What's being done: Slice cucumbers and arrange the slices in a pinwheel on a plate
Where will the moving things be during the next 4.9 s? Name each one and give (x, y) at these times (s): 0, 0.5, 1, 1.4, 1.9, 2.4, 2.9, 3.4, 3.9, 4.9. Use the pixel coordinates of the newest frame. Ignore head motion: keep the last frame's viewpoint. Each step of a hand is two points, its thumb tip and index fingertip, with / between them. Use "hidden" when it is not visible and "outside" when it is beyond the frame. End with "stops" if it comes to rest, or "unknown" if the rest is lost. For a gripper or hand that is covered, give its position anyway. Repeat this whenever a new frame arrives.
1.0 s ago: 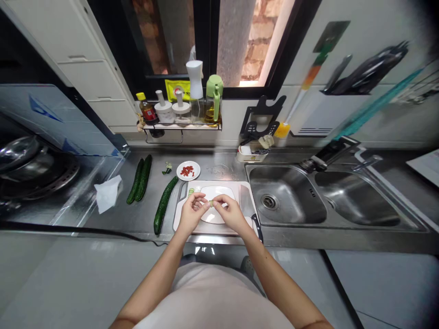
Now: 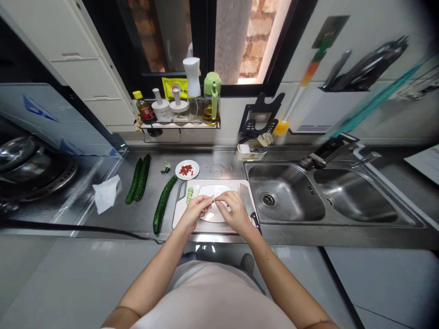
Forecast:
thin cucumber slice: (213, 198) (212, 196) (212, 195) (214, 198) (214, 198) (214, 199) (214, 200) (214, 198) (215, 197) (213, 189)
left hand: (213, 199)/(211, 202) (215, 199)/(211, 201) (215, 198)/(212, 200) (216, 199)/(213, 201) (213, 199)/(213, 200) (211, 200)/(214, 199) (213, 200)/(214, 201) (212, 204)/(215, 202) (211, 204)/(215, 200) (211, 194)/(216, 191)
right hand: (218, 202)/(213, 202) (216, 203)/(214, 205) (216, 201)/(215, 204) (217, 201)/(216, 203) (217, 200)/(218, 203) (218, 203)/(217, 202) (218, 205)/(217, 205) (218, 205)/(217, 205) (218, 204)/(217, 204) (217, 193)/(217, 193)

